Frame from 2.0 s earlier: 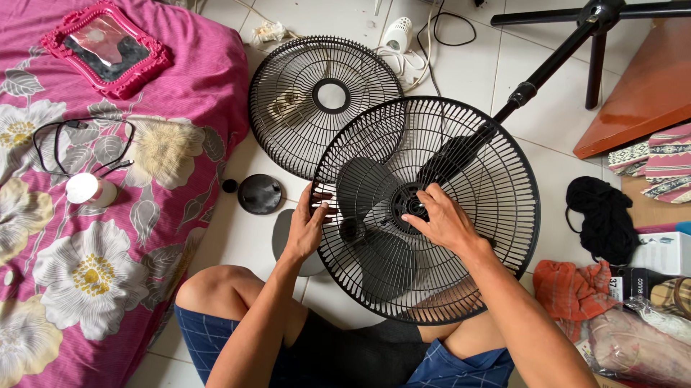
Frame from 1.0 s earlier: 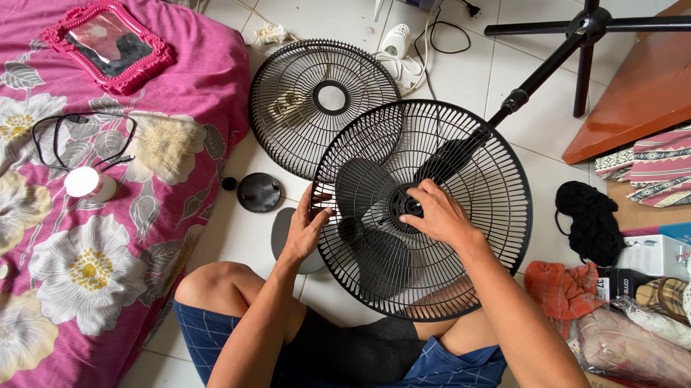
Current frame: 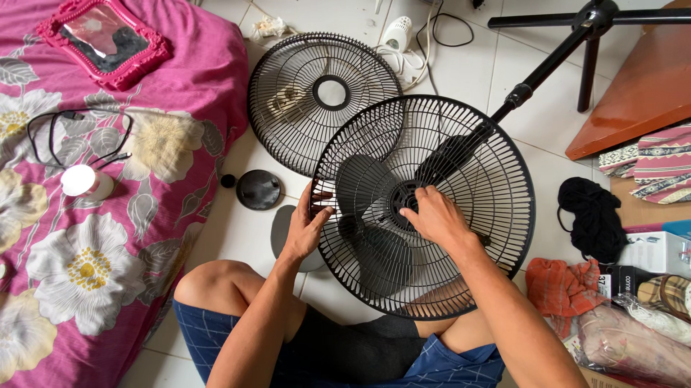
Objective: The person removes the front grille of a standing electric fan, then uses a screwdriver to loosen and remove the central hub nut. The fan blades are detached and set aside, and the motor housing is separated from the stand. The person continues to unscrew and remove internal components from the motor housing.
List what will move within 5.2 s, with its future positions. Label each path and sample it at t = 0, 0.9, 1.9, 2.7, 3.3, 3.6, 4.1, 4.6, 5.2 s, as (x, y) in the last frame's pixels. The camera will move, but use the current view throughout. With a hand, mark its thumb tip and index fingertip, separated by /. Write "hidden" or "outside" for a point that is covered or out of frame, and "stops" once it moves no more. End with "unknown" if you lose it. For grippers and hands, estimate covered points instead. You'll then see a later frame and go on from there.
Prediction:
black plastic ring nut: (412, 203) (411, 202) (410, 202) (410, 199) (406, 196) stops
left hand: (329, 209)/(316, 179) (332, 210)/(316, 180) (330, 209)/(315, 179) (332, 208)/(316, 179) (326, 207)/(309, 177) (325, 207)/(307, 179) (316, 202)/(309, 178) (307, 202)/(304, 182) (320, 202)/(300, 174)
right hand: (403, 212)/(421, 193) (402, 213)/(416, 190) (403, 213)/(402, 190) (408, 214)/(408, 191) (397, 207)/(410, 184) (399, 209)/(393, 188) (399, 210)/(409, 191) (390, 208)/(401, 187) (395, 206)/(413, 185)

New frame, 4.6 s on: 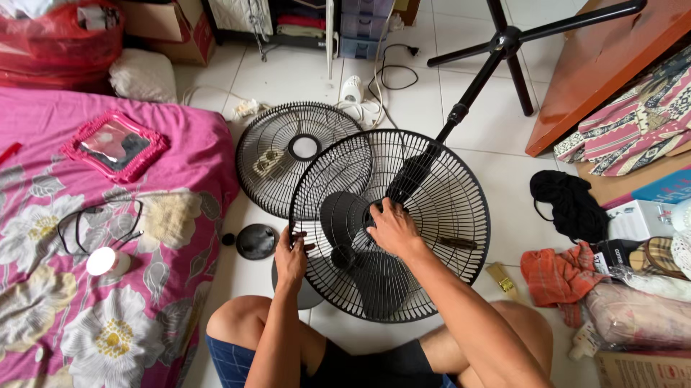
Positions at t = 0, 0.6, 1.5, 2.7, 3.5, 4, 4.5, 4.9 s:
right hand: (372, 229)/(378, 209) (374, 226)/(386, 205) (382, 234)/(371, 213) (375, 232)/(378, 208) (380, 228)/(375, 216) (380, 228)/(375, 211) (387, 232)/(373, 219) (382, 233)/(380, 209)

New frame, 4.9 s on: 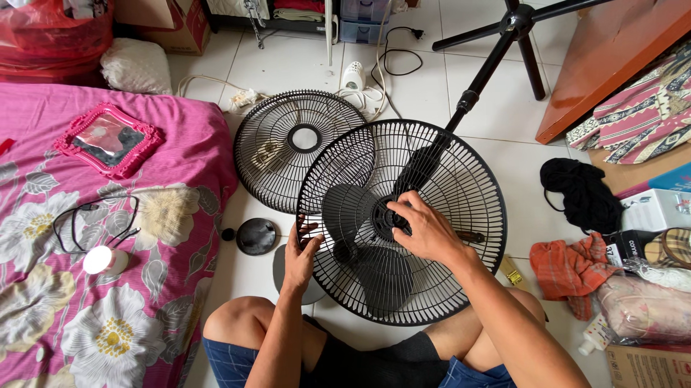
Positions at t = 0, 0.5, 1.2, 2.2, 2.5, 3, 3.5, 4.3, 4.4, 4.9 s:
black rear fan grille: (401, 221) (413, 214) (413, 214) (413, 214) (413, 214) (402, 220) (399, 218) (403, 213) (401, 210) (405, 195)
black plastic ring nut: (397, 217) (397, 227) (284, 230) (250, 256) (242, 264) stops
left hand: (320, 235)/(305, 215) (319, 232)/(289, 213) (282, 229)/(285, 220) (249, 254)/(250, 248) (250, 249)/(245, 236) (318, 246)/(288, 226) (308, 240)/(311, 236) (304, 234)/(308, 224) (302, 233)/(306, 223) (292, 223)/(294, 211)
right hand: (396, 232)/(394, 207) (387, 240)/(393, 211) (311, 260)/(314, 226) (275, 257)/(280, 250) (272, 259)/(273, 251) (397, 228)/(409, 207) (386, 224)/(397, 210) (496, 189)/(522, 167) (495, 190)/(501, 179) (516, 172)/(514, 161)

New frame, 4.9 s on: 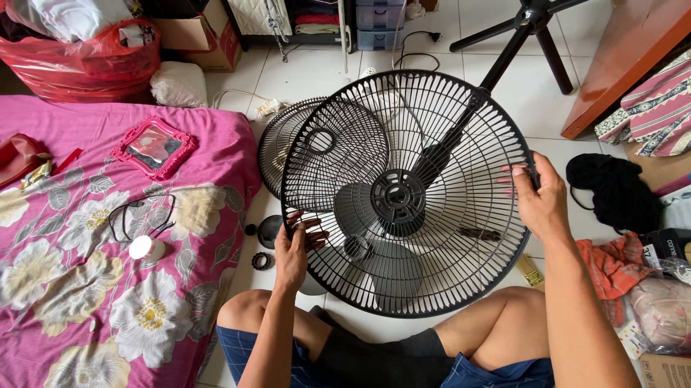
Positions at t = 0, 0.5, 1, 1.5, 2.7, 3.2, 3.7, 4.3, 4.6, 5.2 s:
black rear fan grille: (406, 194) (398, 173) (377, 121) (310, 87) (327, 150) (332, 154) (323, 141) (325, 150) stops
black fan stand with motor: (455, 134) (455, 134) (455, 134) (455, 134) (455, 134) (455, 134) (455, 134) (457, 137) (456, 145) (453, 157)
left hand: (300, 223)/(303, 212) (278, 204)/(281, 191) (300, 197)/(273, 174) (379, 101)/(349, 50) (288, 190)/(290, 188) (290, 198)/(294, 195) (294, 185)/(278, 190) (397, 229)/(381, 199) (401, 250)/(382, 214) (412, 277)/(382, 227)
right hand: (516, 166)/(514, 155) (521, 152)/(514, 146) (493, 134)/(497, 114) (388, 115)/(393, 95) (312, 225)/(305, 212) (367, 306)/(362, 297) (375, 270)/(378, 267) (404, 228)/(424, 203) (406, 243)/(422, 220) (404, 255)/(423, 221)

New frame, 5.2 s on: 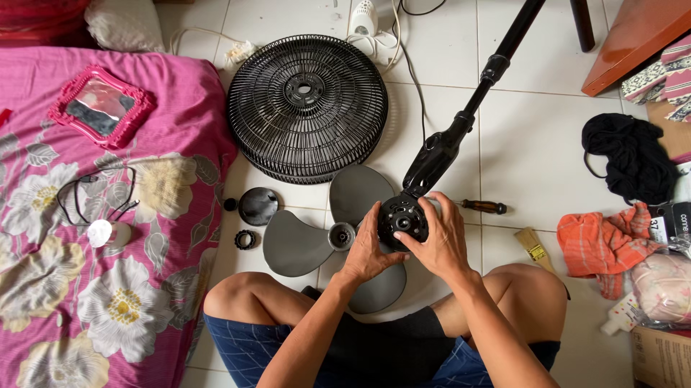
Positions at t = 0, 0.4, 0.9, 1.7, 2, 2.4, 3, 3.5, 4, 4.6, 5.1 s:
black fan stand with motor: (462, 123) (450, 116) (453, 119) (464, 119) (466, 137) (468, 140) (462, 141) (463, 142) (464, 142) (458, 142) (472, 144)
screwdriver with black and orange handle: (483, 206) (483, 206) (483, 206) (501, 215) (512, 272) (484, 266) (465, 258) (456, 258) (463, 244) (488, 239) (413, 245)
metal screwdriver shaft: (447, 199) (447, 199) (447, 199) (474, 187) (456, 240) (437, 243) (426, 239) (427, 244) (427, 237) (426, 204) (444, 210)
left hand: (408, 258)/(375, 202) (408, 254)/(378, 198) (409, 256)/(381, 200) (418, 235)/(406, 213) (424, 249)/(411, 229) (424, 256)/(408, 236) (426, 261)/(414, 234) (426, 260)/(417, 236) (426, 261)/(417, 235) (413, 249)/(399, 224) (417, 252)/(420, 236)
right hand: (400, 236)/(423, 200) (394, 227)/(405, 211) (400, 236)/(408, 209) (503, 226)/(507, 217) (511, 280)/(523, 260) (479, 272)/(499, 256) (457, 263)/(475, 246) (452, 270)/(459, 242) (459, 255)/(470, 229) (485, 246)/(507, 239) (441, 239)/(428, 226)

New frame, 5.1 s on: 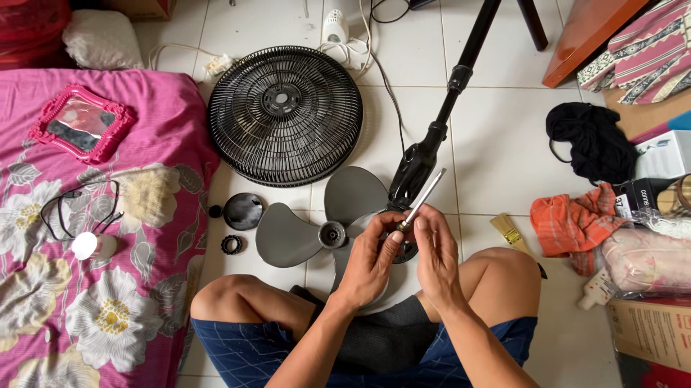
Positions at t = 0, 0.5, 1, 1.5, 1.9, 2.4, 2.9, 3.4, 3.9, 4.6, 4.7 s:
screwdriver with black and orange handle: (397, 230) (401, 250) (410, 268) (407, 259) (408, 252) (368, 272) (338, 253) (341, 261) (342, 265) (348, 246) (351, 243)
metal screwdriver shaft: (425, 195) (432, 205) (438, 221) (439, 213) (440, 207) (456, 196) (409, 258) (433, 254) (423, 255) (382, 242) (383, 241)
left hand: (400, 234)/(403, 220) (408, 255)/(396, 259) (410, 262)/(415, 284) (407, 262)/(399, 276) (411, 261)/(405, 275) (372, 275)/(380, 280) (355, 260)/(350, 238) (354, 272)/(347, 248) (354, 275)/(346, 253) (360, 254)/(352, 235) (361, 253)/(353, 235)
right hand: (422, 222)/(411, 211) (440, 204)/(422, 208) (457, 198)/(439, 214) (458, 185)/(439, 206) (466, 180)/(448, 203) (498, 160)/(477, 149) (376, 256)/(370, 237) (382, 266)/(369, 244) (384, 266)/(372, 253) (415, 240)/(404, 238) (413, 239)/(402, 239)

